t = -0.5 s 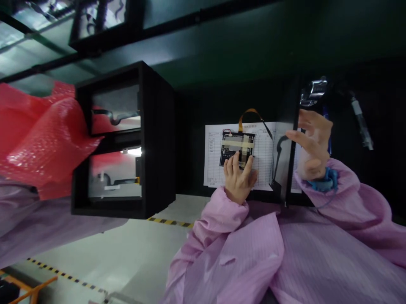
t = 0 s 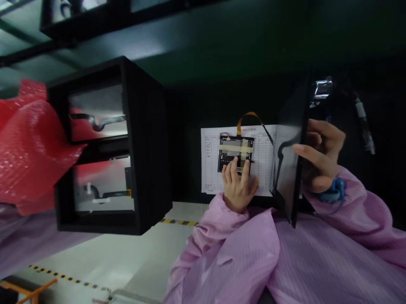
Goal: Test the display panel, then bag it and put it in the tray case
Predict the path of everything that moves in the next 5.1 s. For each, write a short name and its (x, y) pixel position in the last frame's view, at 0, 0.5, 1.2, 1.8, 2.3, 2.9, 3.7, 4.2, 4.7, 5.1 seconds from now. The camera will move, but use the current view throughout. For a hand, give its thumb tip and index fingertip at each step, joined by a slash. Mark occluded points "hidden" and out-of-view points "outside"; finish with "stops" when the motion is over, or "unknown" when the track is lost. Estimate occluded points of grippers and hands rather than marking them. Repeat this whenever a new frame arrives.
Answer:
display panel with black flex cable: hidden hidden (297, 153) (290, 152) (287, 151) (296, 153) (291, 151) stops
left hand: (256, 176)/(248, 161) (256, 175)/(246, 160) (256, 175)/(246, 160) (256, 176)/(245, 160) (252, 172)/(246, 157) (267, 142)/(257, 150) (263, 150)/(258, 156) (263, 149)/(259, 156) (263, 148)/(258, 155) (235, 122)/(225, 102)

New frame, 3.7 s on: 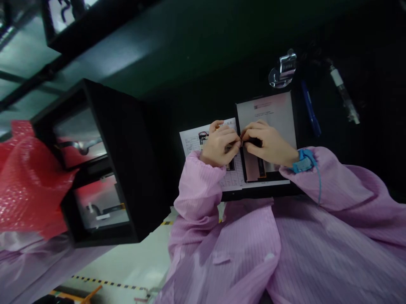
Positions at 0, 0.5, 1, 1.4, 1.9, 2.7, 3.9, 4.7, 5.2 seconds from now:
display panel with black flex cable: (268, 138) (267, 137) (267, 138) (266, 139) (267, 141) (279, 136) (205, 165) (42, 144) (80, 163)
left hand: (239, 142)/(237, 148) (238, 140)/(238, 148) (239, 140)/(236, 148) (199, 120)/(183, 102) (273, 179)/(269, 159) (267, 183)/(248, 169) (198, 209)/(191, 180) (42, 171)/(41, 163) (96, 204)/(99, 173)
right hand: (246, 143)/(244, 146) (245, 143)/(245, 146) (244, 142)/(246, 146) (266, 111)/(260, 122) (286, 100)/(280, 92) (302, 80)/(312, 77) (253, 164)/(244, 146) (238, 157)/(228, 150) (150, 163)/(166, 156)

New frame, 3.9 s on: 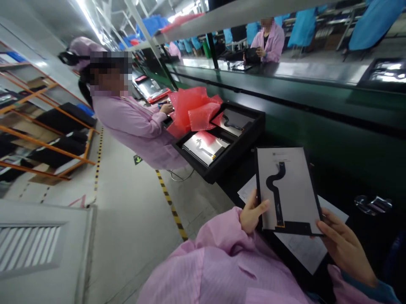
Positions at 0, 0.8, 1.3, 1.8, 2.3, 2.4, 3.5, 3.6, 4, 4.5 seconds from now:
display panel with black flex cable: (287, 190) (250, 125) (268, 145) (280, 145) (294, 129) (286, 129) hidden hidden (227, 160) (227, 161)
red bubble wrap bag: (203, 117) (203, 117) (203, 117) (199, 114) (203, 132) (219, 150) hidden hidden (228, 160) (228, 161)
left hand: (272, 201)/(268, 187) (243, 131)/(238, 126) (259, 158)/(254, 148) (202, 116)/(191, 118) (203, 148)/(200, 149) (220, 168)/(214, 165) unknown
right hand: (316, 219)/(311, 207) (314, 206)/(299, 199) (296, 169)/(289, 171) (303, 163)/(299, 168) (318, 153)/(313, 152) (308, 153)/(305, 150) (340, 184)/(362, 172) (363, 196)/(392, 187) (360, 198)/(373, 194) (340, 183)/(350, 179)

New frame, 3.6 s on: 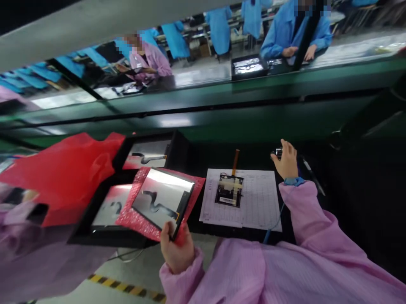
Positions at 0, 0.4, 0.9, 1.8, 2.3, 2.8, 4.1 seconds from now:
display panel with black flex cable: hidden (162, 203) (161, 204) (165, 177) (167, 159) (164, 154) (149, 147)
red bubble wrap bag: hidden (161, 205) (159, 207) (162, 182) (165, 162) (161, 157) (147, 149)
right hand: (272, 154)/(278, 139) (272, 155)/(275, 148) (254, 159)/(258, 150) (179, 186)/(186, 180) (176, 162)/(183, 153) (173, 159)/(174, 151) (155, 145)/(161, 136)

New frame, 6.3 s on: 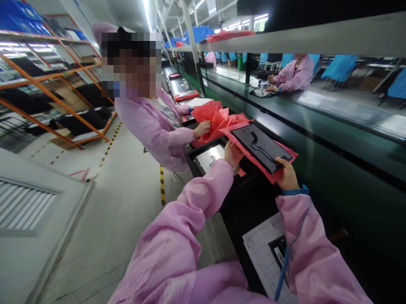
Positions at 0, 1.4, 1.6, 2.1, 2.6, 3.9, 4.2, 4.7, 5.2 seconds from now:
display panel with black flex cable: (261, 147) (265, 143) (248, 146) (261, 140) (262, 148) (256, 145) stops
red bubble wrap bag: (260, 150) (266, 145) (254, 134) (263, 138) (264, 150) (257, 149) stops
right hand: (275, 157)/(279, 158) (273, 160)/(279, 154) (262, 167)/(263, 161) (270, 154)/(278, 148) (272, 148)/(279, 148) (257, 170)/(255, 171) (255, 169)/(254, 171) (256, 158)/(256, 161) (248, 167)/(245, 170)

